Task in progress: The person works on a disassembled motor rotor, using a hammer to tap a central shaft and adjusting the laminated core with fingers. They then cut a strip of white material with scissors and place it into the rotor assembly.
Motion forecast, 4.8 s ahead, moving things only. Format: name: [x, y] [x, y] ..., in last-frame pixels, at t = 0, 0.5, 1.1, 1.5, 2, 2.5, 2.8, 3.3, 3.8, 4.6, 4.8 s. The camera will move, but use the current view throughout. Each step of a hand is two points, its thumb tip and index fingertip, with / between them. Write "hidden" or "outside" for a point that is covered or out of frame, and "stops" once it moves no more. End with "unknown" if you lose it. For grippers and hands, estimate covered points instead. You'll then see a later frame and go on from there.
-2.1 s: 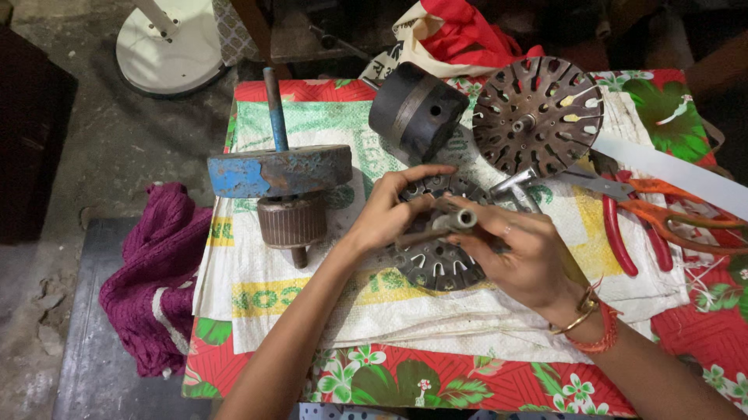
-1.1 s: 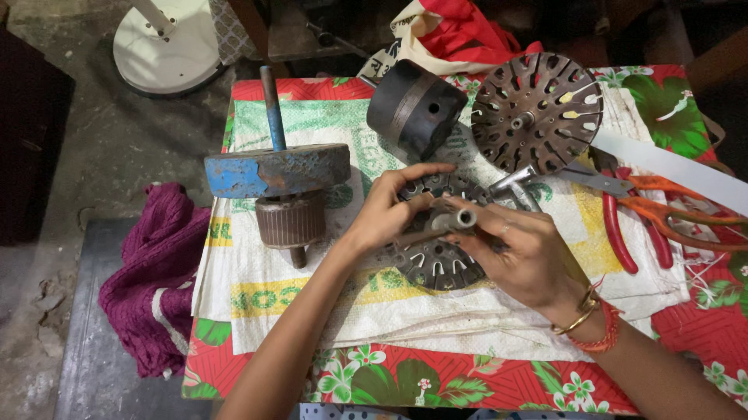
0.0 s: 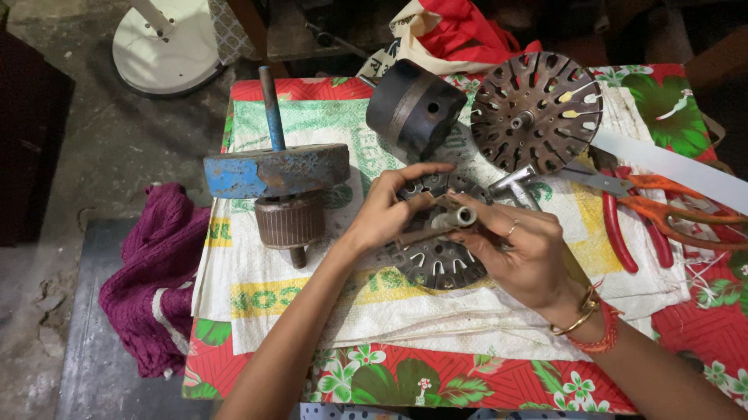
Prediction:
left hand: [424, 200]/[449, 169] [424, 200]/[447, 170] [422, 199]/[446, 169] [423, 200]/[448, 169] [423, 198]/[448, 167] [425, 184]/[421, 174] [422, 189]/[425, 166] [425, 184]/[424, 176] [435, 188]/[428, 177] stops
right hand: [454, 234]/[452, 200] [449, 235]/[447, 199] [452, 234]/[454, 205] [447, 238]/[448, 214] [450, 237]/[452, 218] [453, 240]/[452, 218] [449, 242]/[449, 220] [448, 238]/[449, 212] stops

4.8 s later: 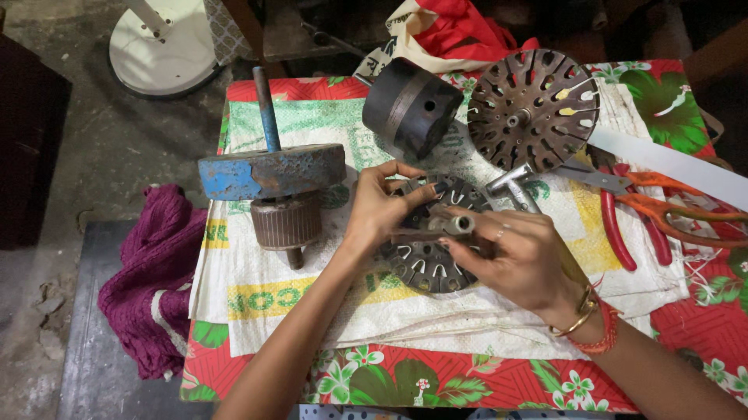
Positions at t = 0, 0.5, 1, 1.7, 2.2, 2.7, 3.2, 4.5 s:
brown sandpaper strip: [421, 234] [419, 235] [419, 232] [428, 235] [431, 227] [436, 226] stops
left hand: [432, 191]/[423, 178] [433, 191]/[424, 179] [434, 190]/[425, 177] [431, 190]/[423, 179] [430, 190]/[417, 187] [426, 188]/[426, 183] [426, 187]/[425, 188] [421, 178]/[423, 174]
right hand: [448, 244]/[450, 212] [449, 246]/[448, 213] [449, 245]/[450, 214] [449, 241]/[451, 206] [453, 241]/[453, 212] [459, 236]/[457, 200] [457, 235]/[465, 217] [460, 236]/[459, 209]

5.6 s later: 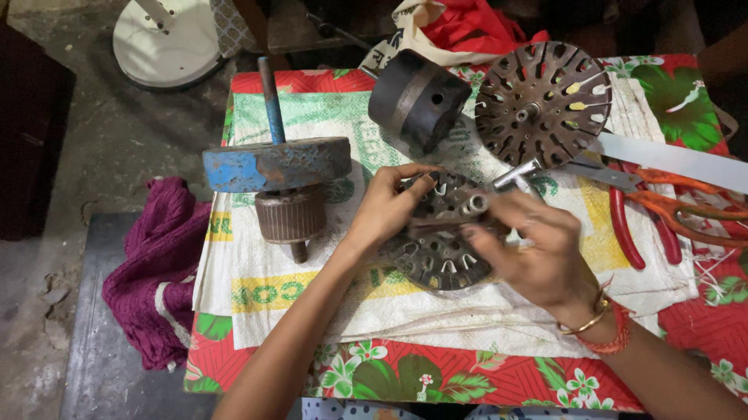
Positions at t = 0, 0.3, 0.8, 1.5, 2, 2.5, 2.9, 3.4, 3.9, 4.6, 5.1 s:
brown sandpaper strip: [446, 224] [527, 186] [474, 218] [468, 208] [484, 221] [491, 186] [497, 165] [486, 172] [471, 187] [480, 195] [511, 167]
left hand: [429, 179]/[438, 170] [431, 181]/[440, 173] [433, 180]/[439, 171] [429, 180]/[437, 172] [431, 179]/[437, 169] [423, 178]/[429, 174] [437, 211]/[445, 162] [436, 181]/[424, 176] [454, 198]/[439, 186] [463, 209]/[447, 188] [433, 173]/[415, 185]
right hand: [470, 227]/[477, 203] [537, 205]/[539, 158] [507, 246]/[485, 198] [487, 227]/[476, 194] [483, 225]/[481, 196] [496, 199]/[490, 172] [511, 181]/[505, 162] [512, 184]/[495, 164] [500, 197]/[473, 184] [504, 204]/[474, 190] [533, 178]/[516, 159]

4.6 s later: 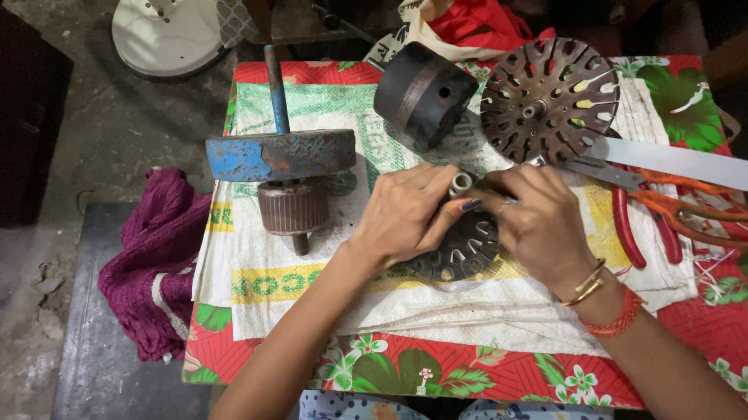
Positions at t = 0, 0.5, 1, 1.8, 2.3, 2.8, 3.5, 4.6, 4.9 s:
dark slotted motor core with steel shaft: [451, 232] [446, 219] [447, 217] [446, 215] [445, 216] [447, 216] [451, 217] [451, 207] [451, 208]
brown sandpaper strip: [484, 190] [515, 161] [480, 221] [476, 228] [472, 234] [469, 237] hidden [573, 188] [573, 188]
hammer with wooden handle: [536, 163] [536, 163] [536, 163] [536, 163] [536, 163] [536, 163] [536, 163] [557, 229] [596, 208]
left hand: [467, 203]/[451, 182] [438, 167]/[420, 179] [453, 175]/[446, 165] [453, 175]/[443, 167] [452, 174]/[444, 166] [451, 174]/[440, 167] [448, 182]/[444, 171] [462, 199]/[451, 173] [471, 232]/[468, 161]
right hand: [508, 200]/[478, 184] [537, 173]/[521, 154] [501, 215]/[485, 213] [500, 229]/[483, 226] [496, 230]/[478, 234] [495, 226]/[478, 227] [576, 183]/[565, 184] [540, 248]/[560, 237] [582, 231]/[592, 203]

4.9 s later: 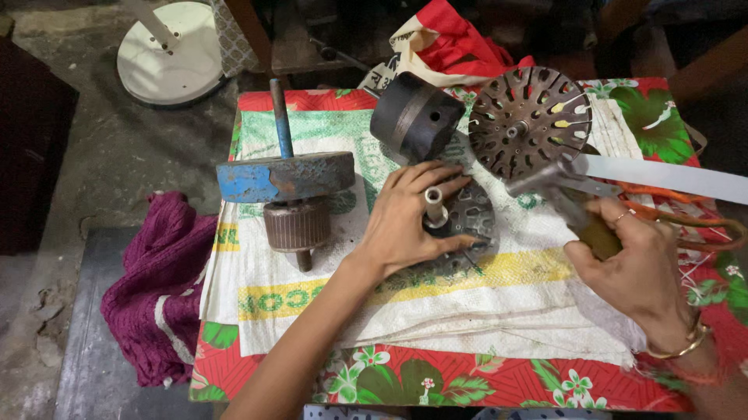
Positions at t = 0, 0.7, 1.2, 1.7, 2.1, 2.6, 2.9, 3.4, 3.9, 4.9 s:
hammer with wooden handle: [581, 218] [564, 216] [566, 221] [562, 227] [566, 221] [561, 227] [561, 228] [570, 230] [576, 229] [568, 233]
left hand: [470, 244]/[465, 178] [470, 235]/[456, 174] [463, 220]/[460, 184] [459, 217]/[459, 188] [460, 215]/[457, 191] [459, 215]/[457, 192] [460, 217]/[452, 200] [459, 215]/[457, 187] [455, 217]/[443, 171] [426, 249]/[461, 215]
right hand: [574, 241]/[582, 214] [571, 234]/[575, 207] [562, 237]/[567, 210] [564, 243]/[570, 213] [563, 240]/[567, 210] [562, 244]/[563, 214] [561, 247]/[569, 213] [574, 247]/[576, 214] [571, 246]/[576, 219] [561, 243]/[566, 220]

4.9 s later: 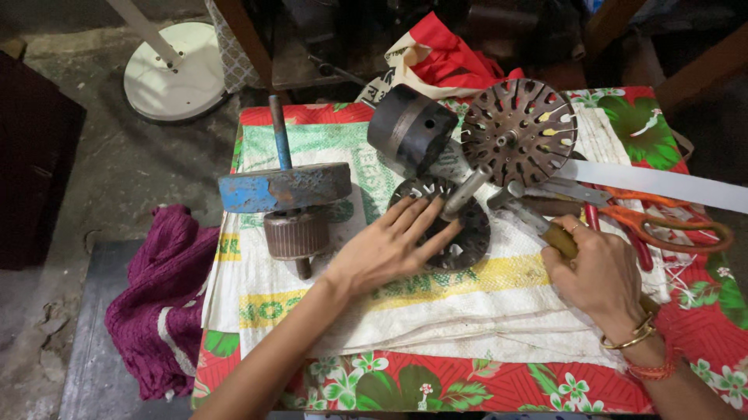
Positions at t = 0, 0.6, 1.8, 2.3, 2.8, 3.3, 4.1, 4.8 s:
dark slotted motor core with steel shaft: [444, 225] [493, 233] [470, 256] [472, 256] [469, 252] [454, 234] stops
hammer with wooden handle: [554, 236] [565, 229] [581, 279] [555, 267] [530, 252] [519, 235] [513, 246] [502, 270]
left hand: [418, 254]/[452, 220] [447, 244]/[462, 221] [450, 241]/[461, 224] [451, 235]/[459, 220] [459, 232]/[459, 219] [442, 182]/[441, 214] [445, 177]/[433, 217] [446, 177]/[428, 213]
right hand: [549, 246]/[554, 225] [558, 243]/[565, 223] [566, 258]/[577, 249] [563, 259]/[568, 245] [544, 253]/[549, 232] [534, 235]/[535, 213] [527, 239]/[524, 221] [515, 252]/[506, 237]

